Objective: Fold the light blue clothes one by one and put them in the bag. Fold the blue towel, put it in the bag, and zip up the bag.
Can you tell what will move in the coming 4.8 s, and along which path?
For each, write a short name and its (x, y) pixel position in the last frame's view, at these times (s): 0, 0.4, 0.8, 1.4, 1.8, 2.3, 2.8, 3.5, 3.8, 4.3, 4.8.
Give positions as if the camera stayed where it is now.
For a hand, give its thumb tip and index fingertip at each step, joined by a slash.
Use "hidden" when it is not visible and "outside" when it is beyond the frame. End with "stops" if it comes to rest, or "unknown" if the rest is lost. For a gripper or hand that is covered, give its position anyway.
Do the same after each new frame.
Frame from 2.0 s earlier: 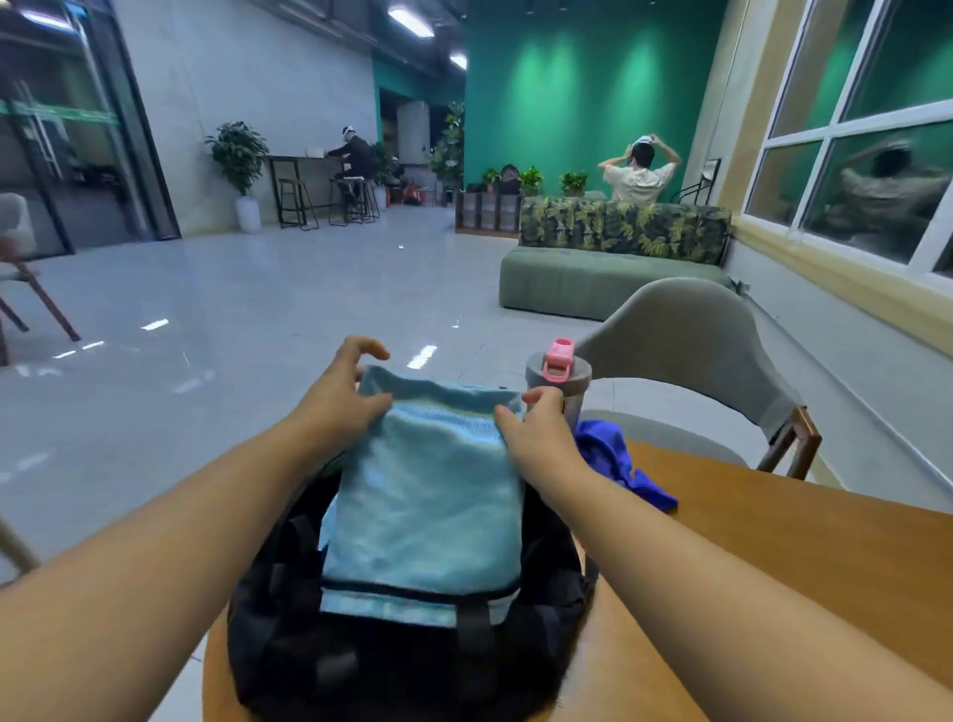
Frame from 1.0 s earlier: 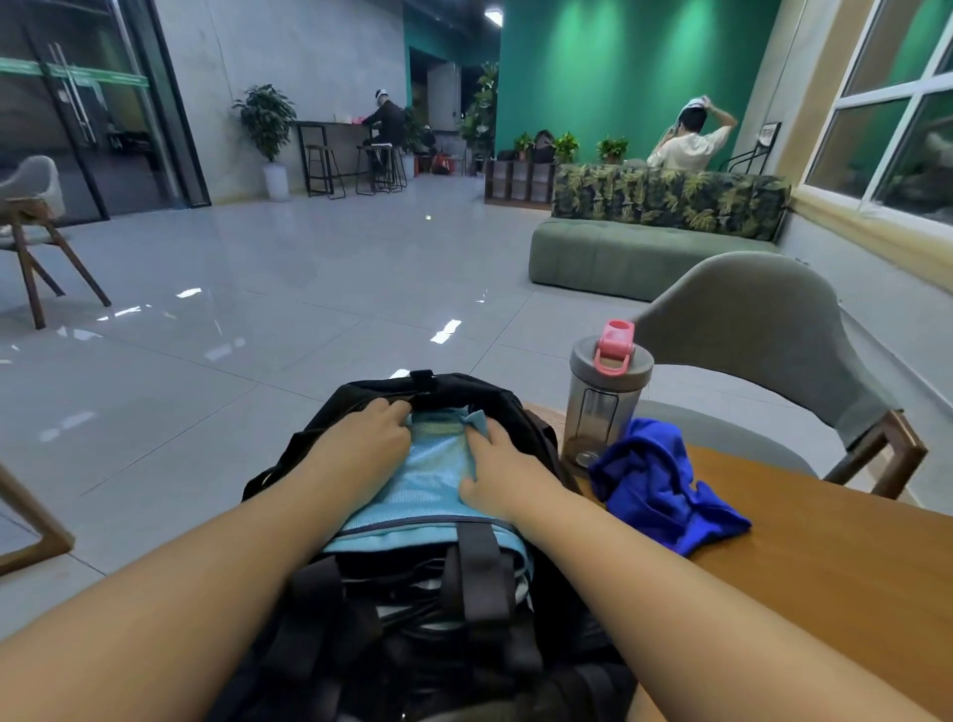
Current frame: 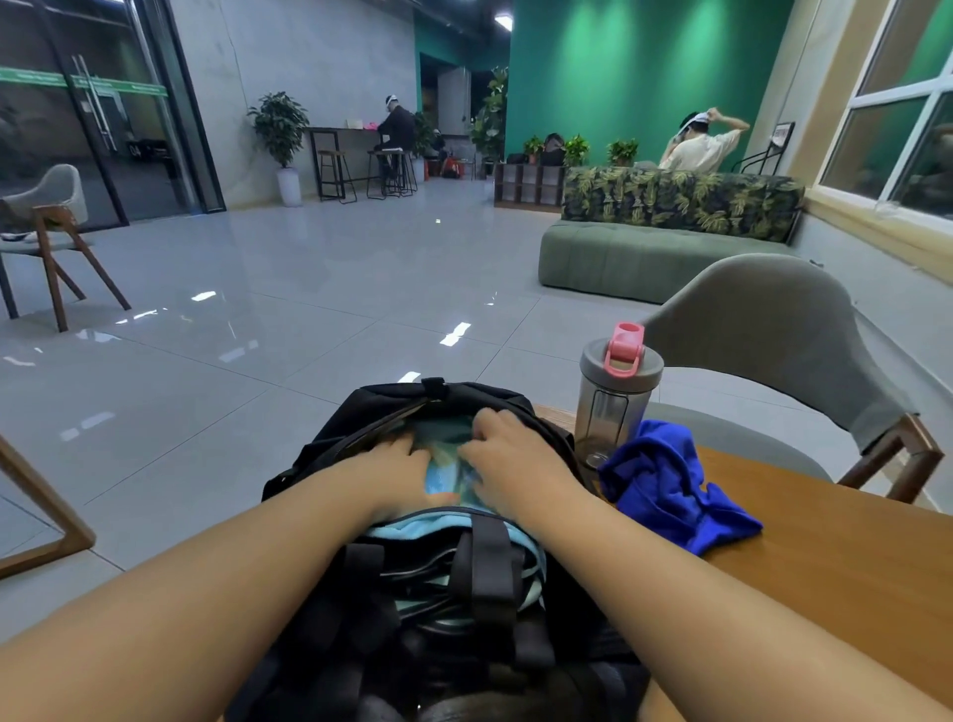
light blue garment with black trim: (442, 488) (458, 483) (438, 484) (447, 512) (446, 505) (452, 508) (445, 520) stops
black duffel bag: (439, 581) (439, 581) (439, 581) (443, 626) (438, 637) (444, 627) (444, 627) outside outside stops
royal blue towel: (672, 488) (672, 488) (672, 488) (672, 488) (672, 488) (673, 479) (750, 567) (805, 698) outside outside outside
left hand: (461, 493)/(428, 444) (456, 489)/(441, 453) (482, 606)/(503, 497) (494, 591)/(503, 509) (499, 589)/(498, 504) (491, 591)/(487, 511) (492, 590)/(485, 513) (657, 663)/(695, 566) outside outside (812, 468)/(780, 501)
right hand: (474, 466)/(470, 447) (444, 492)/(474, 435) (494, 469)/(499, 449) (531, 710)/(536, 673) (580, 710)/(544, 694) (655, 542)/(647, 525) (753, 645)/(762, 603) outside outside outside outside

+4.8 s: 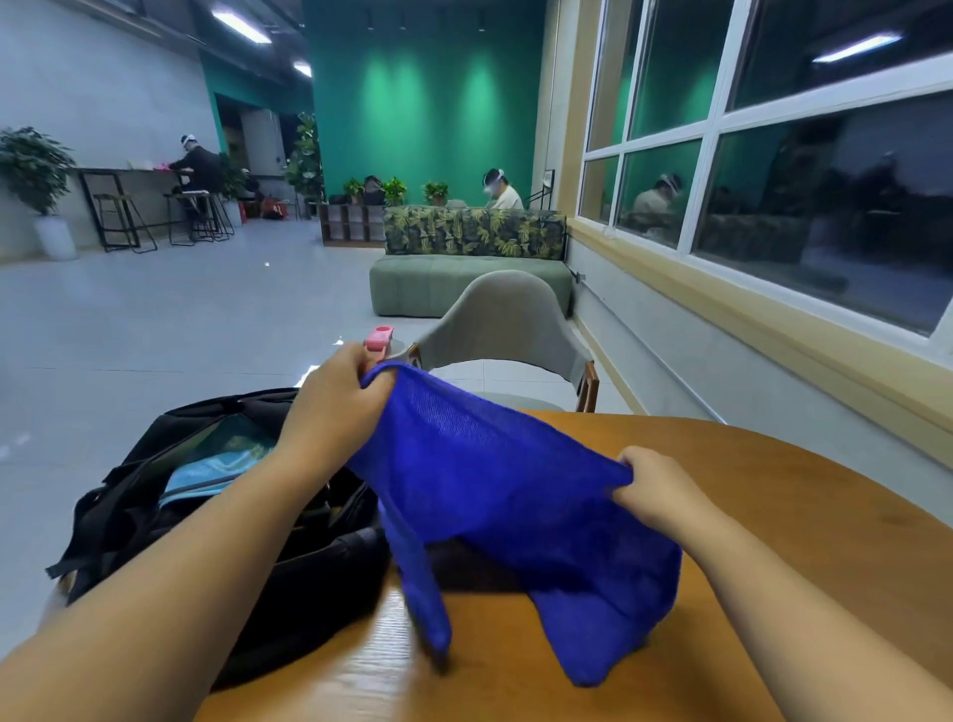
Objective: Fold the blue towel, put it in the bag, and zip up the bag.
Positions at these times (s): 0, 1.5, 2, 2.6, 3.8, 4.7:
royal blue towel: (514, 499) (485, 553) (497, 565) (482, 584) (484, 611) (555, 514)
left hand: (386, 365)/(374, 381) (420, 516)/(449, 449) (469, 506)/(477, 511) (479, 494)/(491, 491) (491, 491)/(465, 493) (433, 461)/(388, 469)
right hand: (617, 487)/(617, 486) (533, 496)/(543, 469) (538, 475)/(561, 448) (494, 503)/(478, 486) (478, 525)/(497, 505) (690, 328)/(679, 325)

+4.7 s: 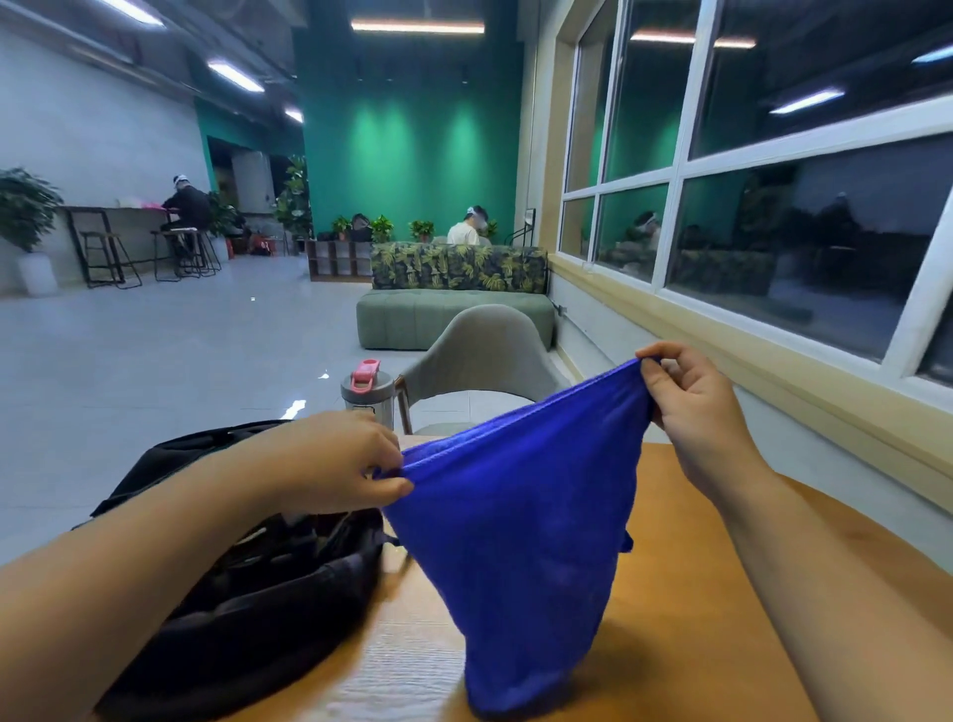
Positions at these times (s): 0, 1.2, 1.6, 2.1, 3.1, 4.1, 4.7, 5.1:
royal blue towel: (529, 529) (567, 553) (519, 640) (496, 608) (498, 669) (497, 679) stops
left hand: (415, 481)/(374, 490) (377, 407)/(374, 383) (393, 499)/(409, 468) (402, 476)/(408, 474) outside/(393, 708) (379, 627)/(387, 617) (402, 599)/(378, 644) (422, 577)/(426, 551)
right hand: (643, 357)/(632, 354) (720, 395)/(697, 392) (657, 481)/(635, 488) (612, 481)/(605, 478) (643, 714)/(644, 703) outside (517, 683)/(504, 680) (450, 633)/(448, 627)

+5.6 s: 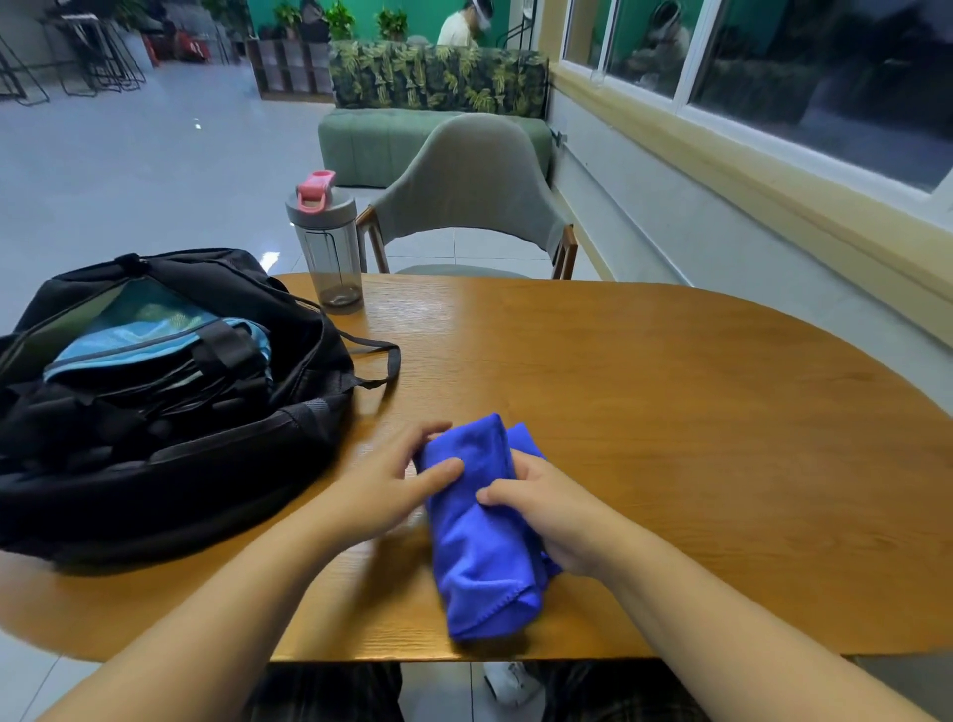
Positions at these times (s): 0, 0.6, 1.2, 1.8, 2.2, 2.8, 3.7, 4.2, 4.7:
black duffel bag: (164, 405) (164, 405) (164, 405) (164, 405) (143, 396) (149, 392) (397, 453) (444, 482) (430, 503)
royal blue towel: (484, 529) (511, 503) (518, 516) (500, 528) (472, 484) (537, 430) (587, 333) (567, 347) (451, 338)
left hand: (472, 465)/(461, 437) (470, 422)/(462, 434) (494, 446)/(470, 421) (485, 464)/(481, 443) (350, 362)/(343, 317) (326, 356)/(329, 345) (506, 497)/(529, 514) (393, 526)/(421, 551) (433, 381)/(401, 388)
right hand: (476, 496)/(454, 473) (586, 491)/(563, 478) (591, 474)/(585, 469) (510, 500)/(528, 485) (484, 460)/(502, 451) (546, 416)/(556, 411) (614, 293)/(614, 291) (593, 308)/(586, 289) (479, 310)/(462, 303)

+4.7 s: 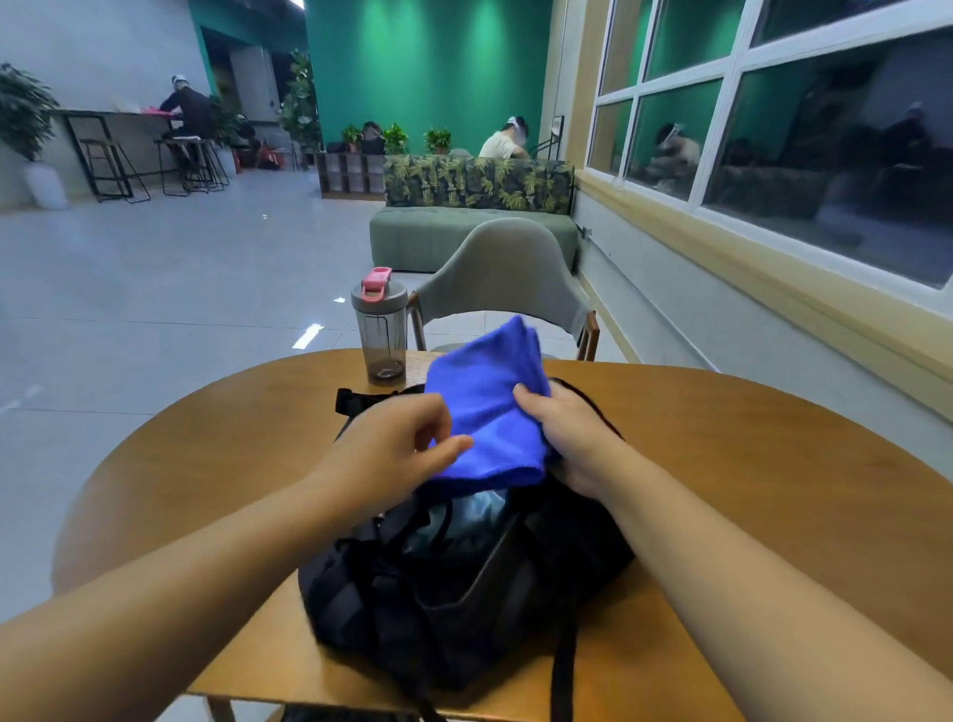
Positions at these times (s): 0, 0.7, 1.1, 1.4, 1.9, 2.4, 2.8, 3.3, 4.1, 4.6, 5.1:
black duffel bag: (465, 551) (485, 521) (488, 515) (484, 520) (468, 529) (477, 527) (465, 494) (452, 466) (414, 456) stops
royal blue towel: (487, 409) (492, 431) (502, 434) (480, 427) stops
left hand: (470, 444)/(445, 449) (519, 456)/(496, 430) (535, 460)/(523, 429) (469, 421)/(474, 416) (330, 519)/(350, 512) (356, 485)/(335, 489) (304, 361)/(301, 360) (231, 325)/(246, 322) (405, 353)/(398, 311) (380, 404)/(389, 387) (385, 427)/(397, 424)
right hand: (509, 387)/(495, 380) (551, 417)/(567, 446) (581, 418)/(581, 437) (579, 412)/(580, 438) (423, 470)/(418, 436) (406, 492)/(401, 469) (425, 471)/(442, 486) (506, 409)/(558, 414) (443, 316)/(447, 311) (383, 307)/(400, 282) (353, 315)/(366, 268)

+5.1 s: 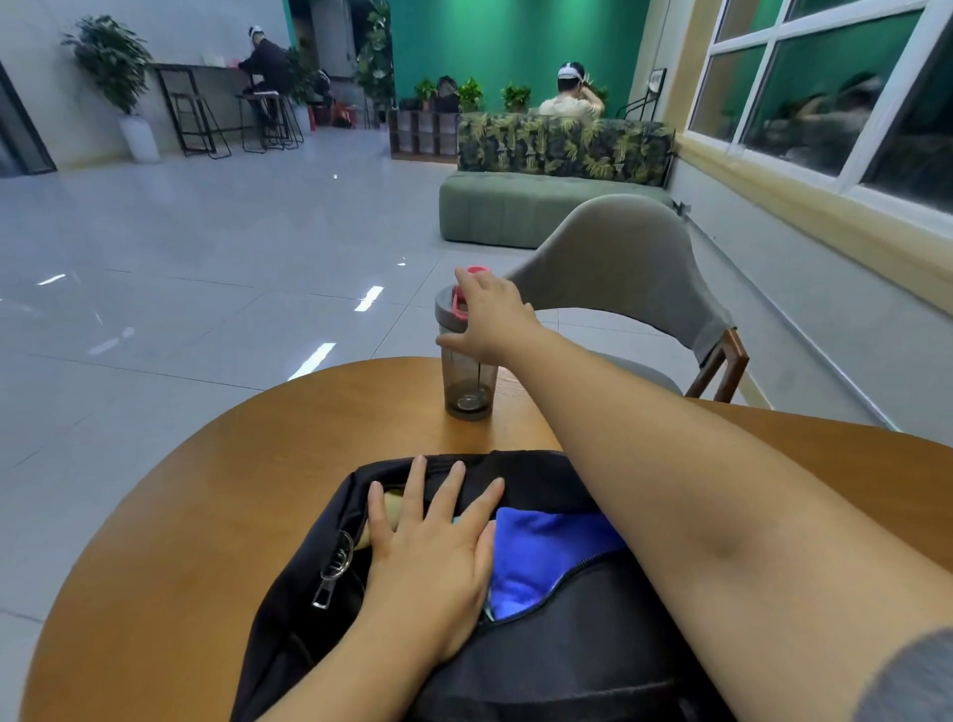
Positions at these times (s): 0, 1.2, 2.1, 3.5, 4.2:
black duffel bag: (499, 618) (499, 618) outside outside (547, 679)
shaker bottle with gray lid and pink cap: (469, 353) (542, 348) outside (921, 678) (921, 678)
left hand: (481, 530)/(491, 509) (489, 516)/(498, 467) (789, 577)/(750, 581) (565, 533)/(593, 529) (280, 515)/(307, 523)
right hand: (437, 335)/(458, 267) (527, 338)/(579, 274) outside (769, 509)/(752, 425) (332, 602)/(320, 598)

